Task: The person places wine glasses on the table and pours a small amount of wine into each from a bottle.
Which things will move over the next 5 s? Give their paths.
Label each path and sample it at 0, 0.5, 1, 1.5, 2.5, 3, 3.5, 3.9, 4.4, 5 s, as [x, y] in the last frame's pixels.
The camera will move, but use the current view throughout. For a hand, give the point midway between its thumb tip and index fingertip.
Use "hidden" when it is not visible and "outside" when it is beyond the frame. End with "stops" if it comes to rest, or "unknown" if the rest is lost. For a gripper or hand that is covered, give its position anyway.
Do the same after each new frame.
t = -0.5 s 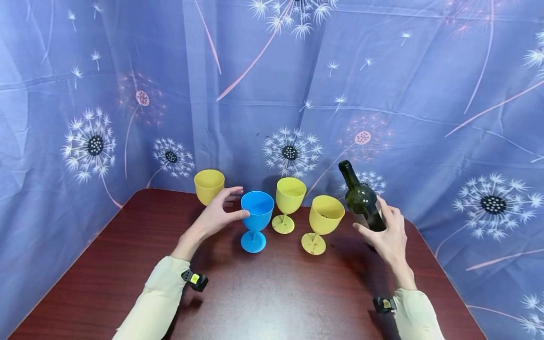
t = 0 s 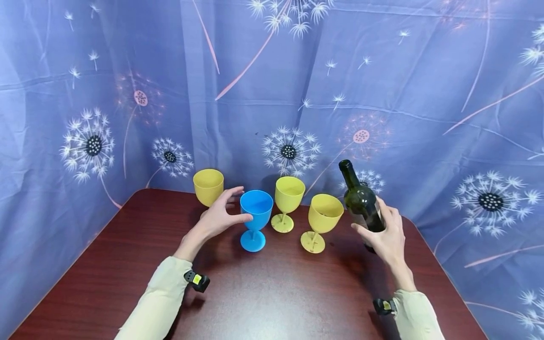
dark green wine bottle: [363, 206] [363, 208] [365, 209] [365, 209] [361, 212] [354, 211] [348, 211] [342, 209] [329, 209] [315, 213]
right hand: [368, 211] [368, 213] [368, 214] [368, 215] [365, 218] [357, 217] [352, 218] [347, 217] [335, 216] [323, 220]

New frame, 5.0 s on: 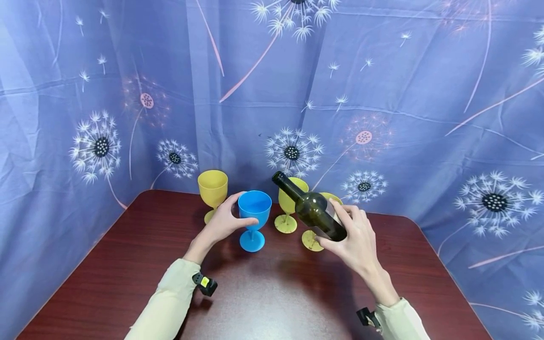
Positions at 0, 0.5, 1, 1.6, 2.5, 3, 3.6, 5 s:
dark green wine bottle: [319, 213] [307, 216] [301, 218] [303, 218] [307, 214] [307, 213] [307, 212] [310, 207]
right hand: [326, 220] [316, 222] [312, 222] [314, 222] [316, 216] [314, 215] [313, 214] [315, 207]

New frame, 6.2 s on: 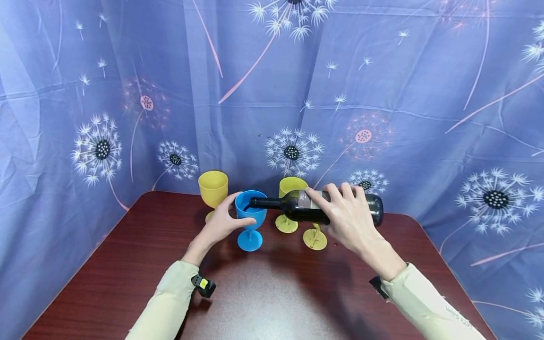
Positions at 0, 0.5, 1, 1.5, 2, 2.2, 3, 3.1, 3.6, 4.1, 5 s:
dark green wine bottle: [309, 207] [311, 209] [312, 212] [313, 214] [315, 217] [317, 218] [317, 216] [317, 215] [317, 210] [311, 203] [299, 186]
left hand: [254, 206] [253, 206] [253, 205] [252, 205] [253, 205] [253, 205] [252, 205] [251, 205] [240, 196] [222, 191] [203, 185]
right hand: [315, 206] [319, 209] [320, 212] [320, 215] [323, 218] [325, 219] [327, 219] [328, 219] [327, 214] [322, 207] [309, 191]

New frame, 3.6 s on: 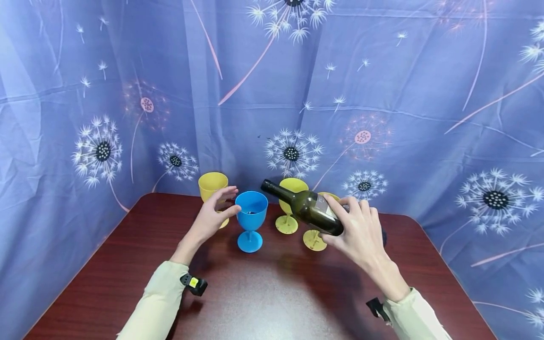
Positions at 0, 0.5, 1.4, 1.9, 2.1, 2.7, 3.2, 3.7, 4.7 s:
dark green wine bottle: [316, 211] [311, 203] [299, 187] [295, 180] [294, 178] [289, 173] [284, 170] [280, 169] [272, 172]
left hand: [240, 197] [222, 192] [203, 186] [209, 186] [210, 186] [212, 185] stops
right hand: [327, 215] [321, 208] [308, 192] [305, 183] [304, 181] [298, 176] [292, 172] [286, 171] [276, 173]

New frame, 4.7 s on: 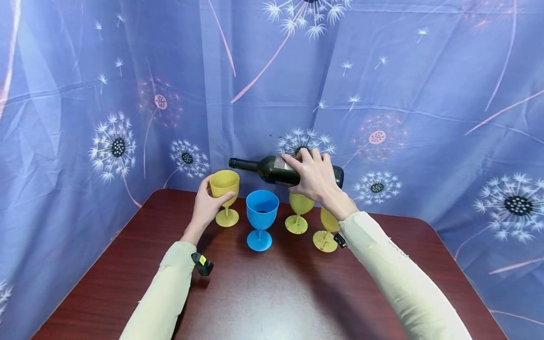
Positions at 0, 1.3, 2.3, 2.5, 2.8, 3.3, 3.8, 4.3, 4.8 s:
dark green wine bottle: [284, 171] [280, 171] [279, 165] [279, 164] [279, 160] [278, 156] [277, 155] [280, 160] [281, 165]
right hand: [288, 172] [281, 172] [280, 165] [279, 162] [277, 153] [276, 154] [276, 156] [279, 155] [282, 163]

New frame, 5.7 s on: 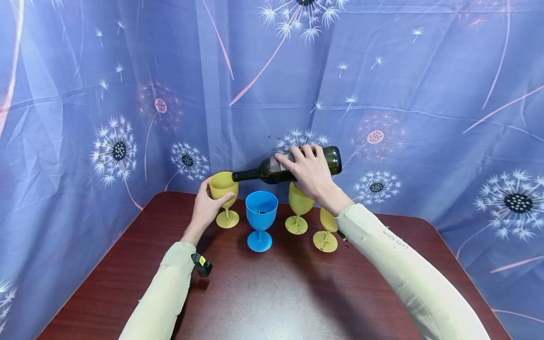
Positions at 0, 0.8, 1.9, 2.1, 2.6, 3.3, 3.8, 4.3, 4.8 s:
dark green wine bottle: [285, 167] [291, 164] [309, 158] [313, 157] [328, 156] [349, 159] [365, 162] [381, 168] [392, 177]
right hand: [286, 169] [295, 164] [317, 161] [321, 160] [335, 161] [354, 164] [369, 167] [384, 173] [394, 181]

